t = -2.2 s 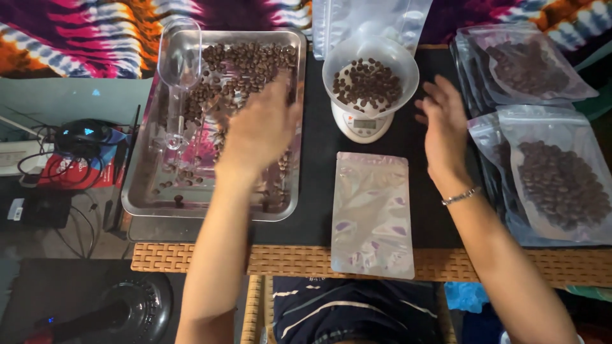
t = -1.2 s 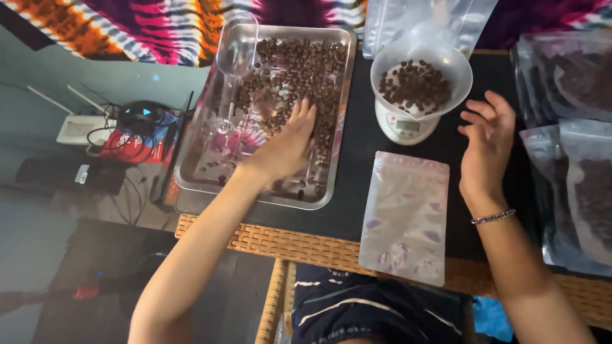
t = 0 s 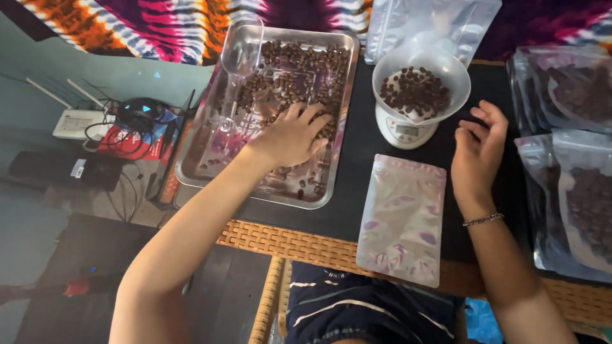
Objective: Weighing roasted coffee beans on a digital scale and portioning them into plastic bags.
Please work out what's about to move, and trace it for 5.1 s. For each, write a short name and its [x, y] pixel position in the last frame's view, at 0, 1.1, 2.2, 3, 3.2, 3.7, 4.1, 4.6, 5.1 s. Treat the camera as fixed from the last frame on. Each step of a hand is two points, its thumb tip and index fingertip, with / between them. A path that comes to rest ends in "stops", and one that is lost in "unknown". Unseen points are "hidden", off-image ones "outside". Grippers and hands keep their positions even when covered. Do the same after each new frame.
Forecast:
left hand: [326, 138]/[329, 116] [306, 109]/[292, 114] [426, 66]/[427, 74] [406, 71]/[440, 67] [404, 73]/[426, 75] [418, 37]/[430, 37] [419, 68]/[430, 62] [326, 93]/[335, 70] [299, 186]/[300, 132]

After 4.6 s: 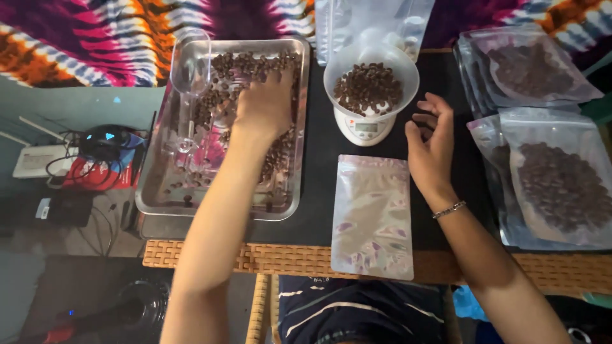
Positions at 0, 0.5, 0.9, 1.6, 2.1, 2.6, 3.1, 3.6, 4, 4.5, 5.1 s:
left hand: [280, 102]/[286, 78] [264, 200]/[259, 145] [266, 167]/[277, 145] [285, 135]/[289, 116] [281, 157]/[285, 140] [276, 151]/[280, 149] [289, 119]/[292, 113] [376, 99]/[381, 101] [366, 80]/[389, 86] [368, 77]/[374, 81] [345, 58]/[339, 47]
right hand: [410, 125]/[431, 95] [407, 126]/[425, 98] [406, 127]/[424, 98] [409, 126]/[426, 97] [408, 128]/[423, 98] [406, 127]/[417, 100] [411, 125]/[425, 99] stops

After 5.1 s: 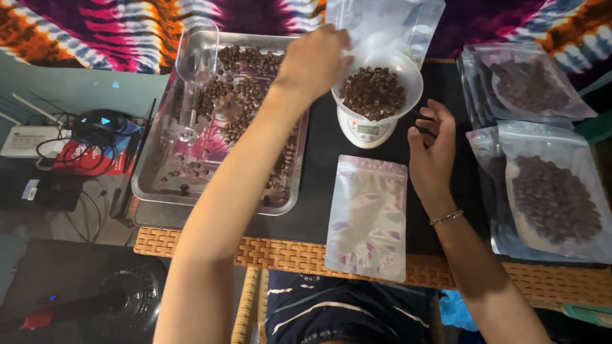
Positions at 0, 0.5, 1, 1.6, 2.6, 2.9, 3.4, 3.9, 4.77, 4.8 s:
left hand: [352, 59]/[347, 47] [284, 100]/[276, 85] [279, 166]/[286, 107] [280, 137]/[288, 125] [363, 94]/[367, 85] [378, 102]/[396, 108] [381, 83]/[365, 97] [371, 71]/[380, 74] [383, 63]/[378, 43] [382, 60]/[377, 38]

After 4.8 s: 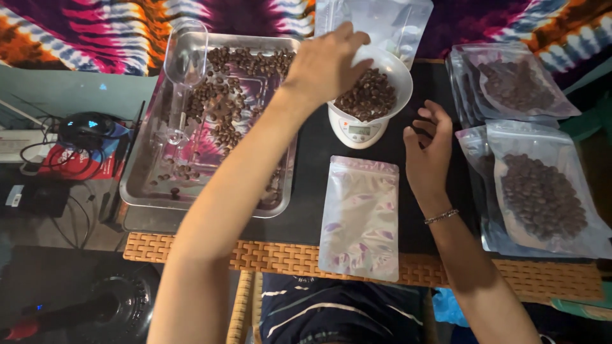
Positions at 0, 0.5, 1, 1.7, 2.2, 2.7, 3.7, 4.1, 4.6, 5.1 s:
left hand: [371, 61]/[365, 39] [273, 82]/[290, 67] [275, 117]/[281, 108] [274, 100]/[277, 97] [354, 73]/[345, 74] [330, 77]/[362, 57] [233, 45]/[237, 87] [251, 48]/[260, 50] [332, 97]/[327, 89] [368, 169]/[342, 131]
right hand: [411, 130]/[426, 104] [409, 130]/[424, 104] [403, 131]/[423, 103] [400, 131]/[421, 103] [406, 131]/[421, 105] [409, 129]/[425, 102] [409, 129]/[426, 103] [409, 129]/[424, 103] [373, 174]/[369, 149] [372, 173]/[371, 165]

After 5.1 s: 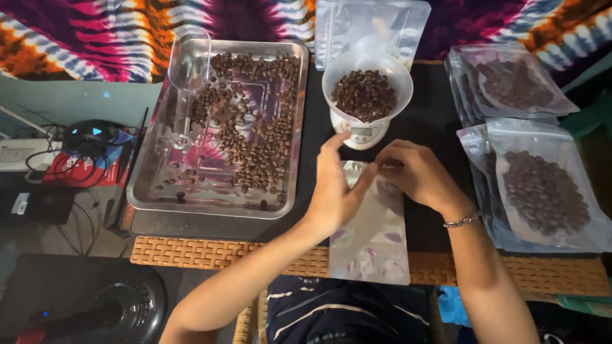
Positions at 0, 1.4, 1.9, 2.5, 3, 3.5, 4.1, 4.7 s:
translucent plastic weighing bowl: [367, 85] [367, 85] [367, 85] [367, 85] [367, 85] [367, 85] [369, 86] [375, 96]
silver zip pouch: [369, 222] [364, 213] [369, 213] [369, 212] [367, 212] stops
left hand: [373, 168]/[347, 132] [378, 175]/[364, 172] [374, 173]/[363, 161] [367, 153]/[384, 168] [378, 153]/[379, 164] [364, 145]/[352, 164] [337, 132]/[368, 158] [332, 140]/[367, 161]
right hand: [376, 173]/[375, 166] [376, 171]/[380, 171] [374, 163]/[374, 166] [363, 154]/[375, 163] [367, 154]/[368, 170] [403, 95]/[432, 79] [398, 109]/[401, 88] [411, 131]/[413, 100]

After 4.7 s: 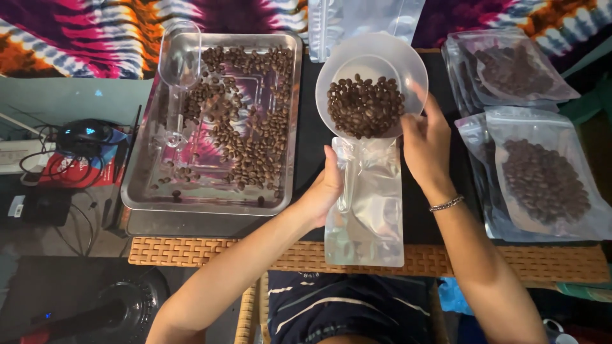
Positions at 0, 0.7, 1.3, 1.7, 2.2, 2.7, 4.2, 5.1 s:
translucent plastic weighing bowl: [372, 86] [379, 85] [385, 88] [388, 91] [387, 93] [387, 94] [392, 97] [396, 104]
left hand: [328, 133]/[365, 153] [334, 136]/[369, 148] [341, 136]/[370, 149] [345, 135]/[371, 146] [344, 134]/[368, 147] [342, 133]/[376, 147] [314, 133]/[380, 141] [309, 130]/[382, 146]
right hand: [409, 121]/[411, 89] [416, 115]/[423, 78] [418, 114]/[431, 75] [425, 115]/[438, 79] [424, 115]/[435, 80] [427, 115]/[439, 84] [433, 115]/[453, 90] [439, 119]/[463, 95]

